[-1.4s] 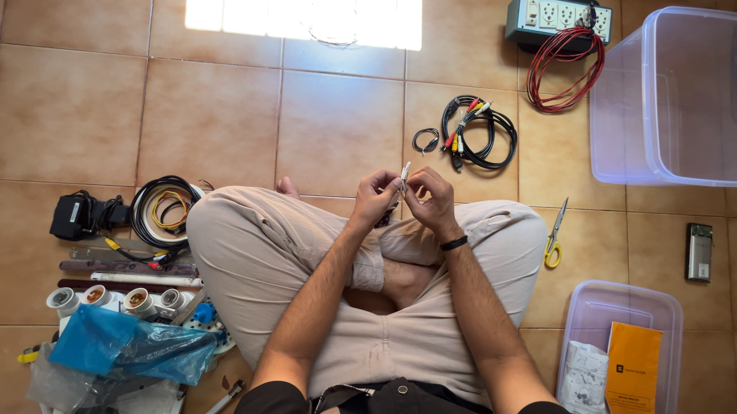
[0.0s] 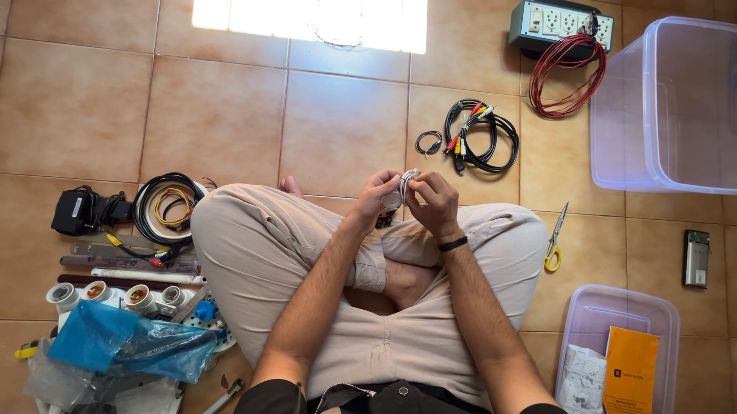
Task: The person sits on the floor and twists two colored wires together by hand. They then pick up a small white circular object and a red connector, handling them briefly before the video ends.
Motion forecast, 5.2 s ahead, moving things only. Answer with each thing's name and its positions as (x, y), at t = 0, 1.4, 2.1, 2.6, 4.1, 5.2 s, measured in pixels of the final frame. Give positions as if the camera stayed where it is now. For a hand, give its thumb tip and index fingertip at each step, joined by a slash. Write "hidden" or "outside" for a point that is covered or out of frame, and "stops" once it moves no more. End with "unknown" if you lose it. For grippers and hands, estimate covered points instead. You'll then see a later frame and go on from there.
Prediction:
white round charger with cable: (404, 187) (375, 159) (317, 150) (342, 173) (75, 278) (383, 240)
red and dark patterned cloth: (385, 217) (385, 217) (357, 214) (385, 181) (600, 253) (416, 290)
left hand: (397, 176)/(405, 178) (363, 174)/(374, 153) (319, 146)/(318, 136) (343, 162)/(347, 176) (54, 255)/(83, 261) (365, 234)/(351, 230)
right hand: (408, 184)/(413, 185) (431, 177)/(429, 166) (362, 216)/(363, 199) (404, 172)/(398, 165) (610, 238)/(599, 238) (407, 259)/(399, 259)

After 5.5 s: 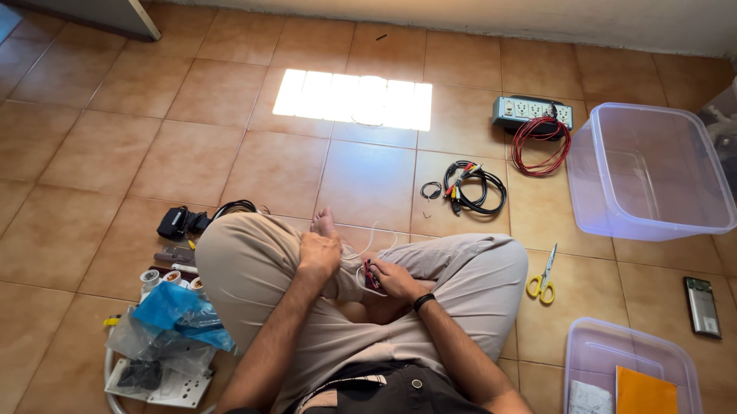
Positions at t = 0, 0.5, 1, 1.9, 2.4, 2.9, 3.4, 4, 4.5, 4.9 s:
white round charger with cable: (355, 251) (357, 251) (356, 228) (314, 197) (314, 184) (212, 197) (352, 197) (347, 204) (245, 197) (164, 197)
red and dark patterned cloth: (371, 274) (367, 278) (389, 248) (443, 236) (486, 182) (664, 307) (364, 205) (357, 217) (451, 203) (584, 239)
left hand: (336, 244)/(329, 231) (331, 247)/(326, 234) (345, 228)/(332, 217) (317, 194)/(317, 194) (315, 186)/(314, 178) (224, 190)/(219, 187) (353, 193)/(351, 179) (346, 197)/(347, 190) (240, 190)/(244, 187) (157, 191)/(162, 191)
right hand: (372, 268)/(367, 268) (369, 269)/(371, 273) (392, 242)/(393, 244) (452, 234)/(448, 238) (505, 174)/(494, 172) (676, 304)/(669, 298) (371, 198)/(359, 201) (360, 212)/(357, 213) (455, 202)/(450, 202) (593, 239)/(585, 243)

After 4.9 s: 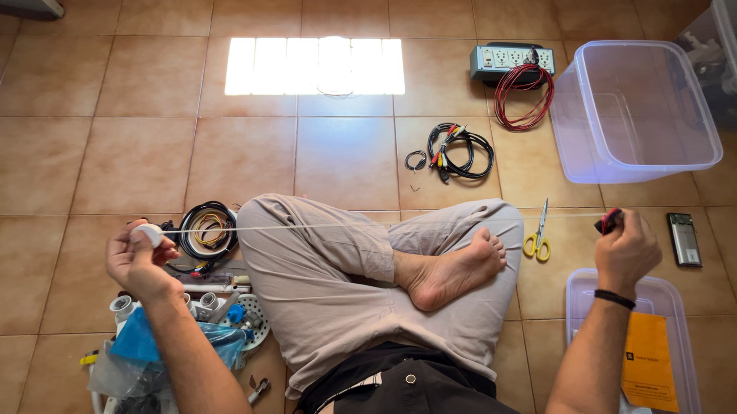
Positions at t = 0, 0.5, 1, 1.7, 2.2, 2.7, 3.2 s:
white round charger with cable: (149, 237) (285, 222) (338, 225) (185, 222) (355, 227) (328, 224) (194, 228)
red and dark patterned cloth: (609, 222) (546, 203) (366, 244) (619, 235) (474, 211) (428, 231) (642, 246)
left hand: (140, 226)/(145, 224) (292, 217)/(292, 210) (340, 217)/(342, 210) (176, 212)/(184, 213) (353, 220)/(353, 214) (324, 214)/(327, 208) (186, 219)/(189, 216)
right hand: (619, 222)/(611, 226) (560, 203)/(544, 199) (379, 239)/(371, 234) (622, 234)/(620, 237) (476, 214)/(470, 211) (435, 231)/(430, 229) (648, 256)/(646, 256)

